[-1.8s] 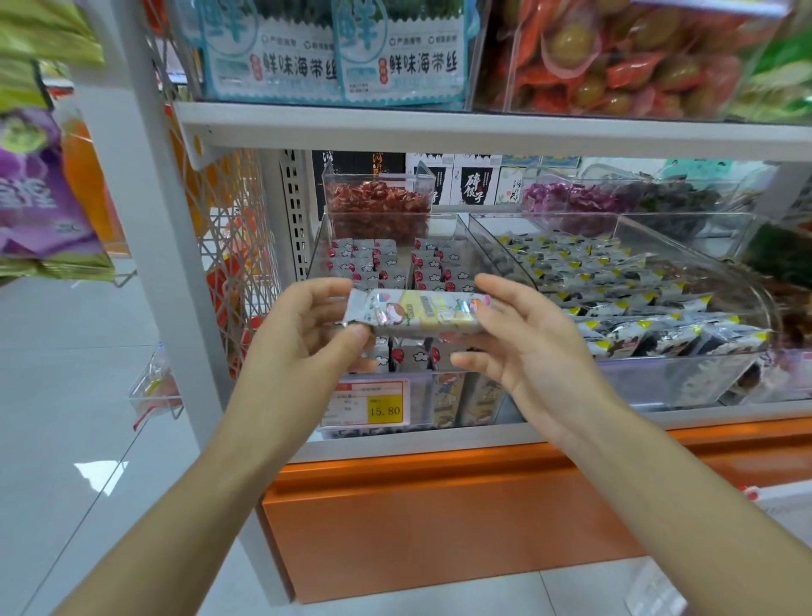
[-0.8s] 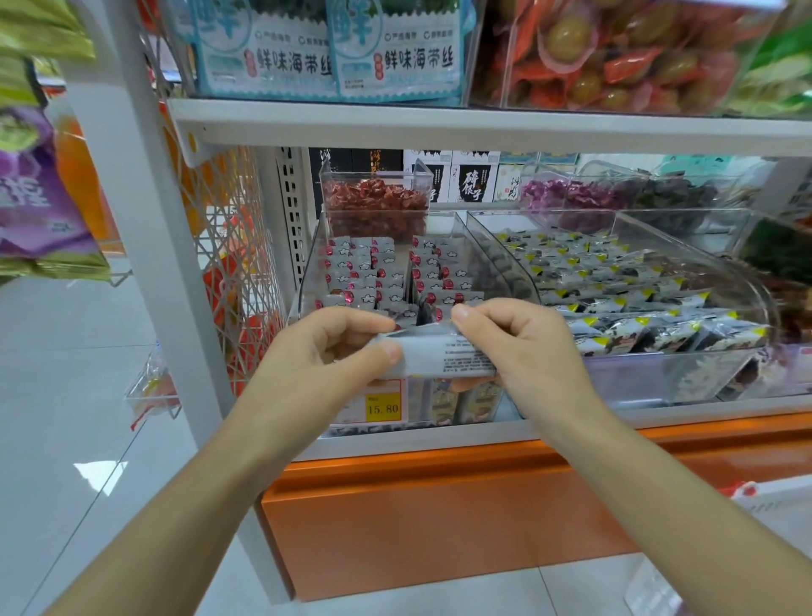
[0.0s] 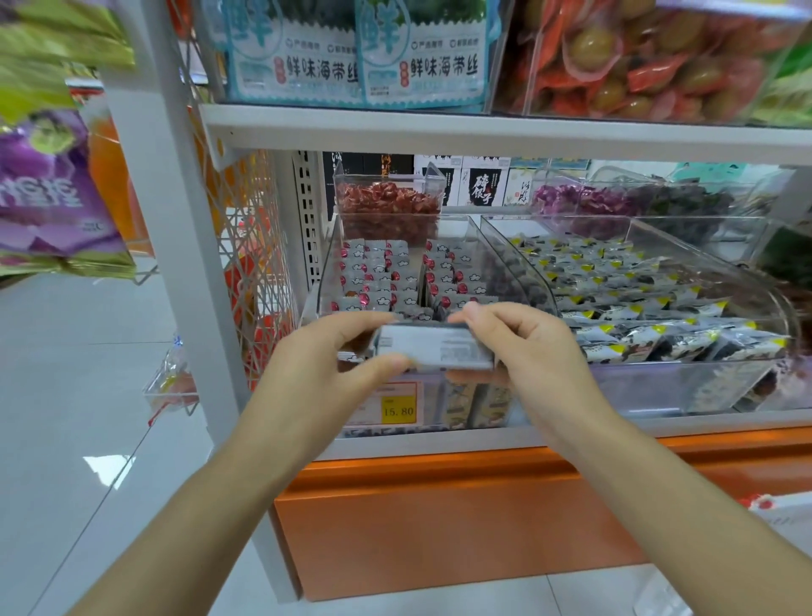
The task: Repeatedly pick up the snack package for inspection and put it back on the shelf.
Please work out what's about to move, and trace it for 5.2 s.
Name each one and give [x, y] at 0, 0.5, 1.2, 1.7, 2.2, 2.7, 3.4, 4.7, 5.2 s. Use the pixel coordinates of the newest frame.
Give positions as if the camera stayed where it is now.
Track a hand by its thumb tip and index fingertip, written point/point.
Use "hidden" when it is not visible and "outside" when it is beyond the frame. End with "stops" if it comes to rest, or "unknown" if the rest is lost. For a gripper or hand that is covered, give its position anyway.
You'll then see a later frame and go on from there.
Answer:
silver and yellow snack bar packet: [431, 347] [387, 241] hidden hidden hidden hidden hidden hidden hidden
silver and yellow snack bar packet: hidden hidden hidden [347, 252] [430, 291] [441, 318] [455, 318] [445, 322] [436, 319]
left hand: [408, 350]/[411, 308] [368, 325]/[320, 260] [368, 332]/[325, 259] [365, 328]/[327, 260] [365, 295]/[348, 249] [369, 308]/[386, 314] [399, 311]/[405, 302] [381, 318]/[380, 291] [390, 314]/[389, 298]
right hand: [460, 311]/[444, 326] [400, 221]/[414, 221] [353, 246]/[364, 261] [341, 226]/[345, 233] [489, 266]/[478, 275] [504, 296]/[496, 316] [505, 302]/[500, 302] [504, 304]/[501, 299] [486, 344]/[481, 290]

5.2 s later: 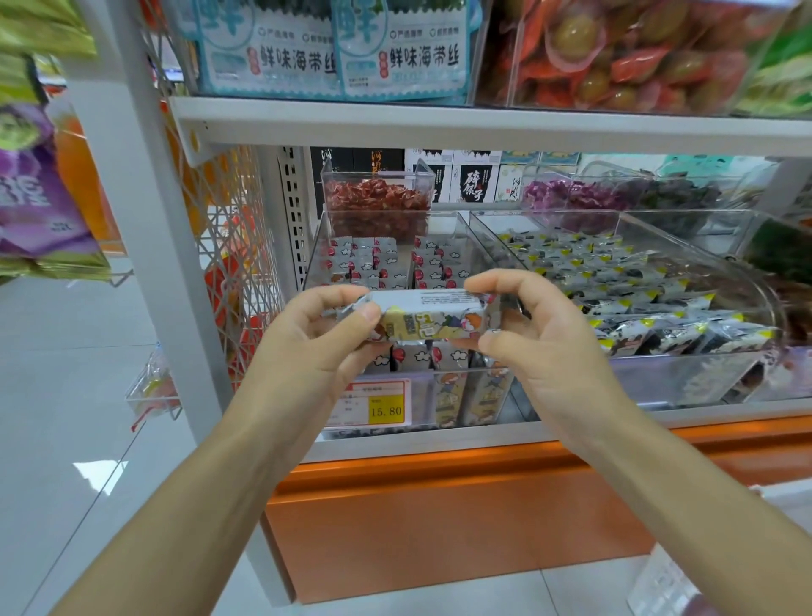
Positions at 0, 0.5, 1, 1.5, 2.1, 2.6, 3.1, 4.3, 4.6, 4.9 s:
silver and yellow snack bar packet: [421, 316] [423, 320] [448, 343] [427, 353] [400, 268] [346, 242] hidden hidden hidden hidden
silver and yellow snack bar packet: hidden hidden hidden hidden hidden hidden hidden [427, 309] [416, 307] [402, 308]
left hand: [374, 312]/[373, 296] [393, 334]/[387, 269] [413, 341]/[420, 297] [385, 315]/[403, 317] [356, 288]/[332, 224] [357, 321]/[307, 252] [360, 320]/[311, 249] [363, 301]/[380, 299] [349, 296]/[367, 306] [335, 299]/[346, 308]
right hand: [473, 341]/[466, 286] [475, 305]/[457, 299] [485, 303]/[481, 335] [462, 316]/[457, 343] [432, 258]/[433, 246] [325, 246]/[342, 242] [341, 238]/[332, 245] [485, 286]/[474, 293] [482, 293]/[474, 299] [456, 307]/[453, 278]

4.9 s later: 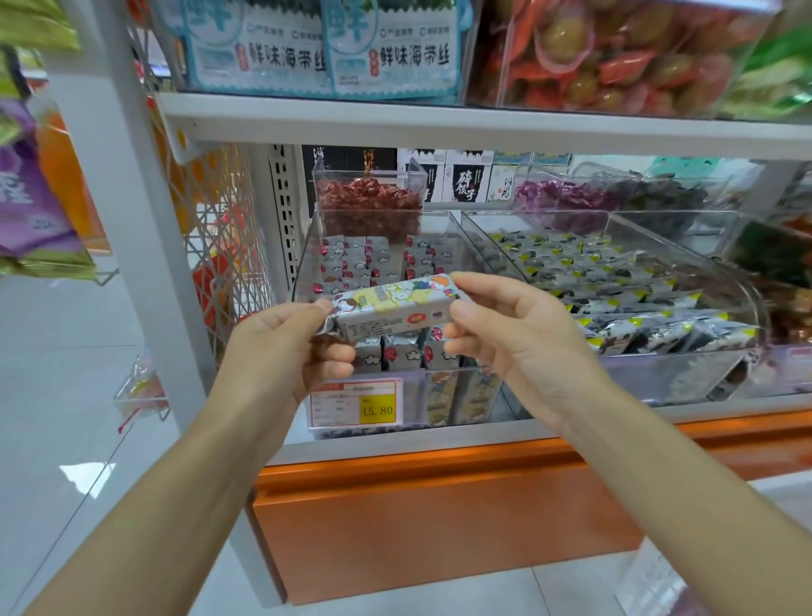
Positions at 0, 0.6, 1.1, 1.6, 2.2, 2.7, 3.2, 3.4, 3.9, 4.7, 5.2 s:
silver and yellow snack bar packet: [395, 307] [416, 303] [407, 311] [415, 310] [430, 334] [426, 275] [470, 254] [464, 250] [352, 230] hidden hidden
left hand: [327, 299]/[338, 307] [358, 304]/[363, 277] [336, 293]/[363, 269] [372, 312]/[382, 287] [382, 313]/[402, 296] [357, 266]/[359, 240] [401, 259]/[360, 239] [399, 263]/[351, 239] [384, 292]/[381, 278] [343, 288]/[310, 243] [342, 287]/[306, 238]
right hand: [449, 307]/[446, 277] [476, 285]/[462, 301] [470, 287]/[456, 307] [455, 319]/[454, 289] [457, 298]/[468, 327] [457, 287]/[459, 255] [480, 246]/[494, 227] [474, 242]/[487, 226] [348, 217]/[365, 208] [338, 228]/[327, 234] [331, 212]/[335, 218]

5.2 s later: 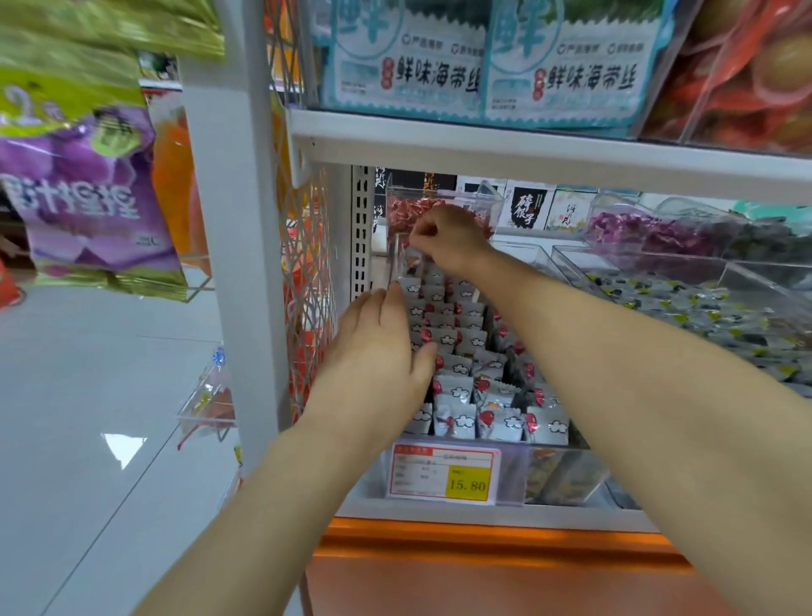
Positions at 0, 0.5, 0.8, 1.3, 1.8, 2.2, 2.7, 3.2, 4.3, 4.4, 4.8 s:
silver and yellow snack bar packet: [409, 260] [513, 310] [539, 375] [525, 374] [515, 373] [552, 374] [560, 378] [543, 391] [548, 360] [581, 331] [582, 288]
left hand: [432, 329]/[396, 269] [445, 327]/[423, 263] [472, 364]/[487, 348] [451, 349]/[473, 363] [436, 349]/[442, 362] [496, 373]/[485, 359] [499, 378]/[493, 363] [485, 380]/[484, 355] [472, 338]/[477, 301] [484, 316]/[480, 294] [469, 286]/[433, 273]
right hand: [413, 238]/[415, 244] [586, 286]/[581, 286] [615, 355]/[606, 364] [601, 367]/[608, 375] [627, 396]/[594, 333] [626, 354]/[616, 365] [638, 352]/[632, 375] [591, 383]/[604, 340] [579, 377]/[587, 328] [603, 328]/[613, 298] [590, 272]/[600, 262]

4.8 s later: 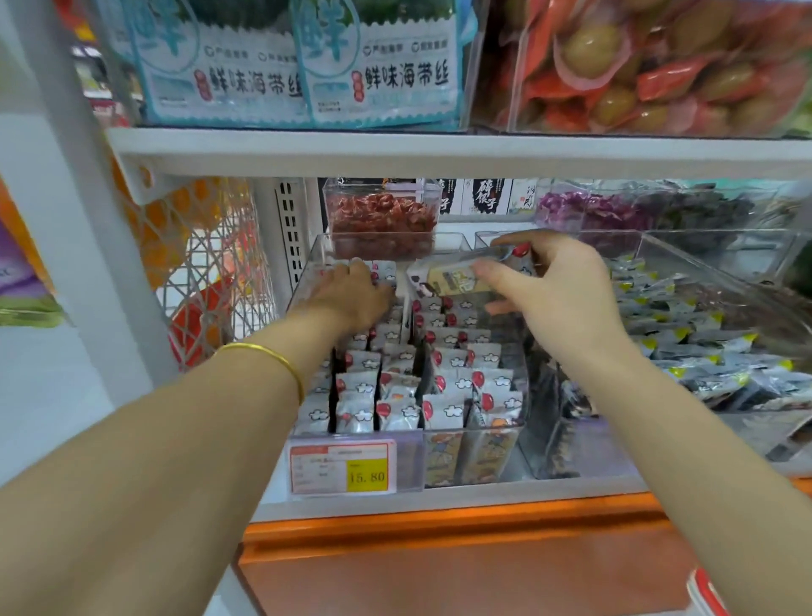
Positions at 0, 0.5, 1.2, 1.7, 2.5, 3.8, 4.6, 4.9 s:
silver and yellow snack bar packet: [467, 274] [395, 238] hidden hidden hidden hidden hidden hidden
silver and yellow snack bar packet: hidden hidden hidden hidden [401, 310] [422, 356] [409, 351] [409, 349]
left hand: [388, 280]/[357, 270] [371, 299]/[373, 286] [323, 312]/[303, 274] [324, 315]/[302, 261] [327, 334]/[308, 274] [353, 371]/[361, 345] [320, 348]/[311, 383] [320, 354]/[324, 345]
right hand: [473, 258]/[480, 248] [400, 226]/[412, 217] [334, 274]/[331, 281] [339, 262]/[346, 264] [462, 287]/[454, 286] [487, 332]/[484, 339] [491, 328]/[466, 316] [487, 333]/[463, 307]

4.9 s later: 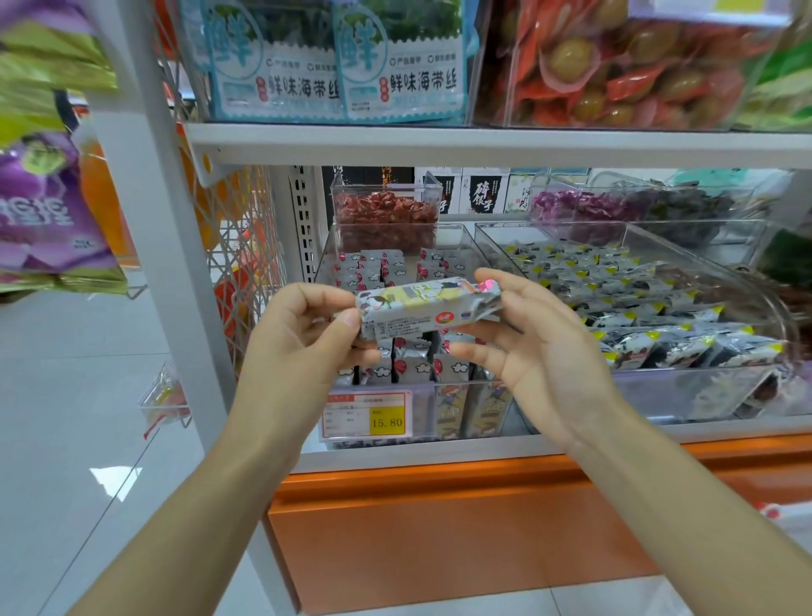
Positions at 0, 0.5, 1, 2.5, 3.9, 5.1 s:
silver and yellow snack bar packet: [425, 307] [436, 320] [439, 339] [480, 261] hidden hidden
left hand: [351, 312]/[355, 303] [382, 319]/[412, 324] [405, 356]/[411, 295] [389, 254]/[369, 260] [348, 284]/[344, 261] [399, 346]/[419, 322]
right hand: [490, 293]/[470, 273] [487, 315]/[481, 278] [467, 307]/[459, 326] [489, 245]/[499, 236] [402, 289]/[385, 283] [502, 297]/[495, 295]

